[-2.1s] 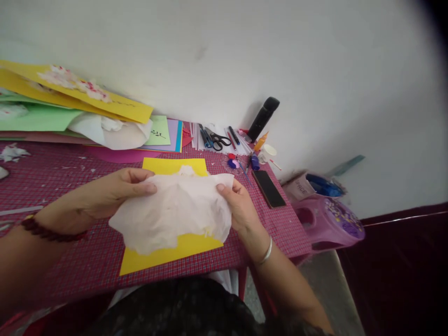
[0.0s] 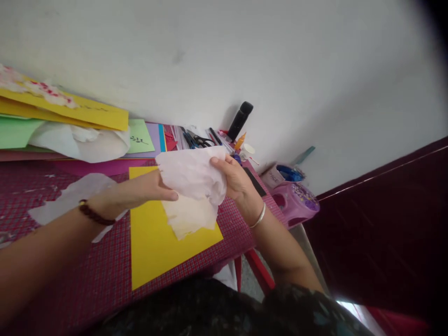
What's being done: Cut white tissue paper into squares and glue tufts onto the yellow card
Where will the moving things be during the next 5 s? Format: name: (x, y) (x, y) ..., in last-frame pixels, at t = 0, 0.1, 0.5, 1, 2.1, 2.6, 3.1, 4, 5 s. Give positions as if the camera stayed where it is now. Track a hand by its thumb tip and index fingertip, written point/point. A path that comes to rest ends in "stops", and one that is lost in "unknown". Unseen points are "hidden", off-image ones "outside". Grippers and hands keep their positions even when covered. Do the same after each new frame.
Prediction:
white tissue sheet with straight edges: (192, 174) (189, 172) (179, 186) (170, 193) hidden hidden (154, 249) (157, 245) (161, 249)
right hand: (209, 160)/(210, 157) (205, 157)/(207, 155) (200, 181)/(201, 179) (181, 207)/(169, 207) (179, 246)/(180, 247) (173, 279)/(156, 253) (183, 260)/(177, 262) (187, 248)/(178, 236) (195, 252)/(182, 243)

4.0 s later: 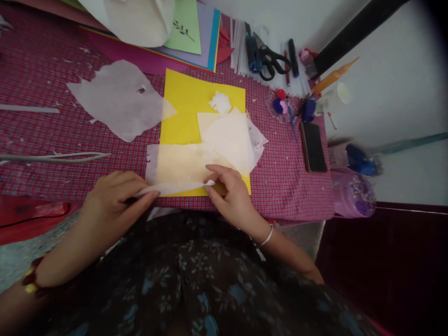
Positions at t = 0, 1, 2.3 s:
left hand: (154, 189)/(151, 198) (152, 192)/(155, 196) (144, 182)/(142, 172)
right hand: (209, 185)/(202, 170) (215, 192)/(205, 178) (224, 194)/(212, 181)

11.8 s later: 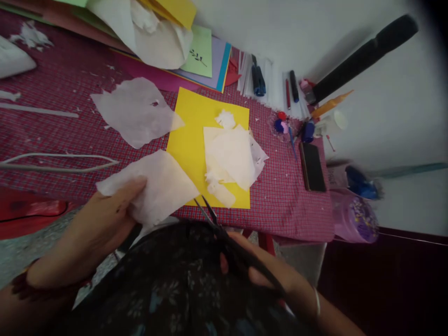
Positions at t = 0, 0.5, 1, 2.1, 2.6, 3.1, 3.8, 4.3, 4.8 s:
white tissue sheet with straight edges: hidden hidden (152, 188) hidden (167, 215) (168, 219) (170, 226) (170, 224) (141, 187)
black scissors: (227, 243) (216, 231) (212, 227) (215, 238) (214, 237) (219, 237) (207, 230) (208, 228) (219, 238)
right hand: (249, 280)/(216, 239) (219, 255)/(203, 234) (210, 246)/(204, 232) (219, 270)/(213, 249) (219, 261)/(213, 247) (228, 263)/(220, 251) (214, 252)/(209, 246) (209, 244)/(207, 241) (232, 274)/(212, 246)

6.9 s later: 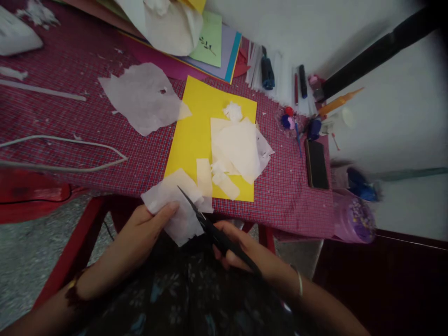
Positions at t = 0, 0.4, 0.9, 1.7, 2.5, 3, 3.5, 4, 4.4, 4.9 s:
white tissue sheet with straight edges: (174, 204) (173, 205) (173, 208) (173, 214) (140, 186) (130, 184) (139, 176) (145, 184) (156, 198) (164, 206)
black scissors: (214, 232) (212, 232) (209, 232) (204, 230) (214, 209) (204, 240) (203, 234) (209, 232) (204, 237) (208, 236)
right hand: (219, 263)/(211, 244) (213, 264)/(210, 239) (216, 265)/(210, 245) (195, 251)/(194, 229) (221, 249)/(203, 214) (210, 289)/(197, 241) (202, 275)/(198, 233) (202, 262)/(201, 231) (212, 274)/(201, 243) (203, 267)/(202, 235)

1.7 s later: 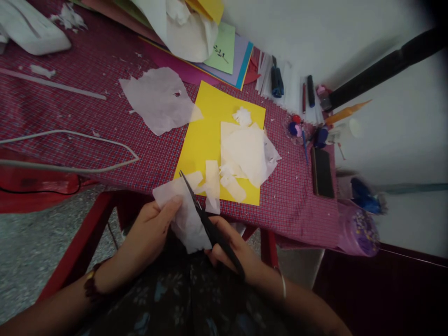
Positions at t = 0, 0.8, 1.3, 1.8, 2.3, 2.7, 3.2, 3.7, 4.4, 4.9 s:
white tissue sheet with straight edges: (182, 213) (154, 183) (145, 180) (153, 174) (158, 182) (167, 196) (174, 204) (171, 197) (172, 212) (168, 205)
black scissors: (211, 230) (223, 210) (212, 240) (211, 233) (216, 232) (212, 237) (215, 237) (216, 237) (206, 230) (203, 225)
left hand: (191, 199)/(191, 210) (179, 196)/(174, 193) (160, 178)/(159, 173) (176, 197)/(175, 177) (175, 193)/(175, 183) (179, 206)/(177, 208) (187, 213)/(184, 210) (179, 203)/(178, 208) (179, 208)/(177, 226) (175, 198)/(173, 212)
right hand: (205, 249)/(200, 229) (232, 248)/(211, 215) (219, 288)/(204, 241) (210, 274)/(205, 233) (208, 262)/(207, 231) (221, 273)/(208, 243) (209, 267)/(208, 235) (208, 264)/(209, 234) (202, 258)/(200, 232) (194, 251)/(198, 226)

